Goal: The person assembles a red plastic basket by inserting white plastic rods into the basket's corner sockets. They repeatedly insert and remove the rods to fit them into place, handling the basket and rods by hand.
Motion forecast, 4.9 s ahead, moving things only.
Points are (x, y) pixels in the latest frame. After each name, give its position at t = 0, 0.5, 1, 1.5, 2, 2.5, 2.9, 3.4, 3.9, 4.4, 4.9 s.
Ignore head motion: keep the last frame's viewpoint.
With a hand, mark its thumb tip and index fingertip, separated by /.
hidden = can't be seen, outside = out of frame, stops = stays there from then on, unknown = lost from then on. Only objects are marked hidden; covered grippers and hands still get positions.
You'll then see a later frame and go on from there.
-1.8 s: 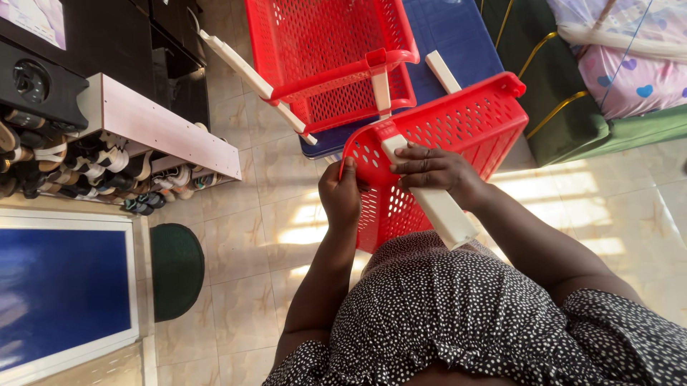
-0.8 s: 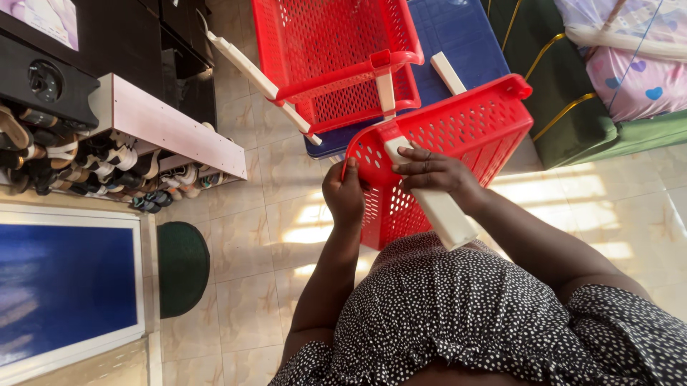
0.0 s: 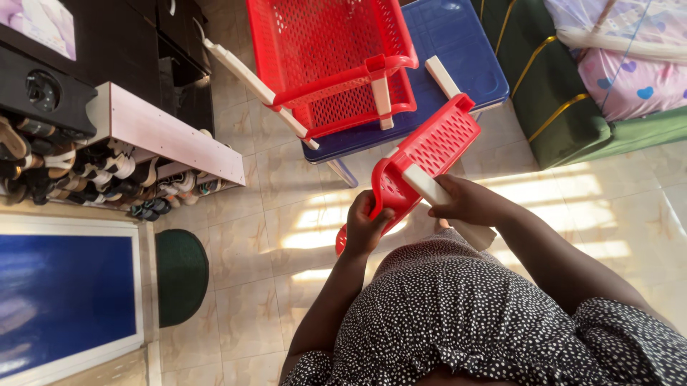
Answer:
red plastic basket with white corner caps: (413, 172) (447, 156) (482, 179) (484, 189) (489, 185) (485, 188) (481, 187) (474, 188) (506, 186) (553, 133) (526, 70)
white plastic rod: (449, 206) (470, 215) (520, 249) (536, 254) (535, 260) (534, 260) (530, 260) (542, 249) (558, 224) (593, 143) (644, 25)
left hand: (386, 210)/(385, 196) (396, 191)/(409, 189) (461, 217)/(446, 202) (471, 218)/(459, 213) (472, 220)/(459, 209) (469, 221)/(453, 207) (464, 219)/(450, 206) (458, 218)/(447, 207) (470, 234)/(463, 212) (489, 227)/(492, 205) (463, 150)/(472, 131)
right hand: (430, 213)/(428, 188) (454, 226)/(450, 192) (504, 260)/(489, 231) (510, 256)/(504, 237) (505, 260)/(506, 241) (507, 259)/(504, 242) (504, 257)/(499, 238) (517, 252)/(513, 237) (539, 218)/(534, 197) (615, 111)/(570, 99) (634, 15)/(561, 19)

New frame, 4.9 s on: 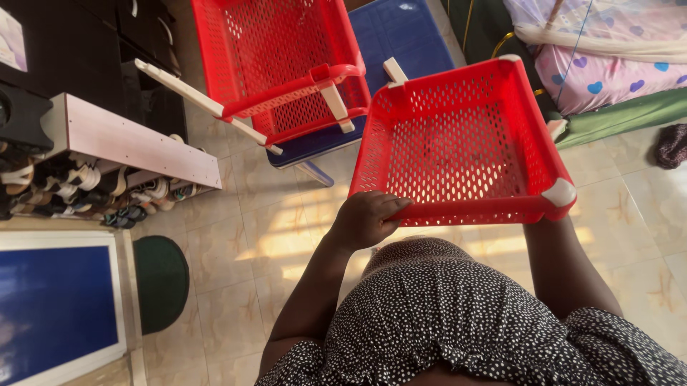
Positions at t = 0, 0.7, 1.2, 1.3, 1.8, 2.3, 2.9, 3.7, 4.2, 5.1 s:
red plastic basket with white corner caps: (456, 148) (440, 99) (466, 24) (467, 13) (433, 5) outside outside outside outside outside
white plastic rod: (555, 131) (548, 104) (571, 36) (575, 17) outside (436, 37) (430, 24) stops
white plastic rod: (395, 72) hidden hidden hidden hidden hidden hidden (365, 50) (360, 59) (376, 53)
left hand: (401, 220)/(409, 201) (391, 171)/(406, 156) (400, 100)/(378, 77) (391, 89)/(368, 81) (384, 93)/(378, 80) (387, 89)/(381, 78) (381, 69)/(378, 66) (390, 63)/(362, 64) (365, 62)/(354, 56) (383, 54)/(378, 57)
right hand: (550, 112)/(488, 99) (519, 122)/(520, 111) (545, 59)/(545, 42) (547, 41)/(546, 22) outside (429, 52)/(441, 20) (444, 70)/(435, 68) (446, 71)/(437, 71) (448, 76)/(439, 77) (403, 94)/(397, 79)

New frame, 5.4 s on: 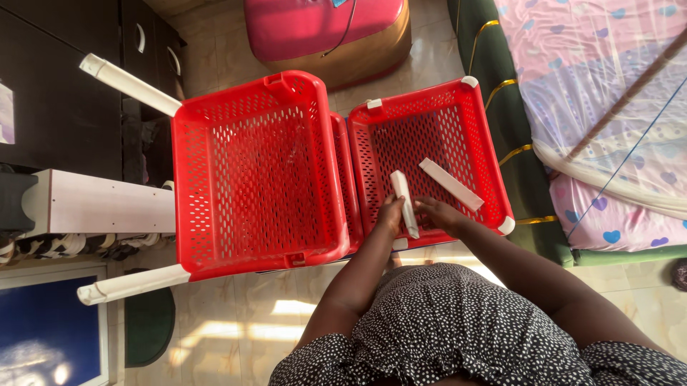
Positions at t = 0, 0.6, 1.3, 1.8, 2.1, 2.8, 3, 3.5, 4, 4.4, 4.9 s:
white plastic rod: (405, 204) (422, 197) (431, 215) stops
left hand: (405, 189)/(406, 185) (429, 204)/(425, 199) (433, 226)/(417, 208) (434, 263)/(419, 236) (425, 277)/(410, 249) (332, 379)/(318, 331) (302, 376)/(284, 333) (270, 339)/(240, 322) (241, 280)/(202, 273) (255, 286)/(238, 266) (258, 276)/(244, 264)
right hand: (410, 206)/(407, 199) (417, 209)/(429, 182) (429, 246)/(438, 211) (435, 271)/(433, 234) (422, 285)/(417, 246) (324, 358)/(309, 324) (300, 369)/(283, 330) (282, 342)/(262, 299) (258, 311)/(239, 276) (256, 288)/(263, 269) (256, 282)/(271, 276)

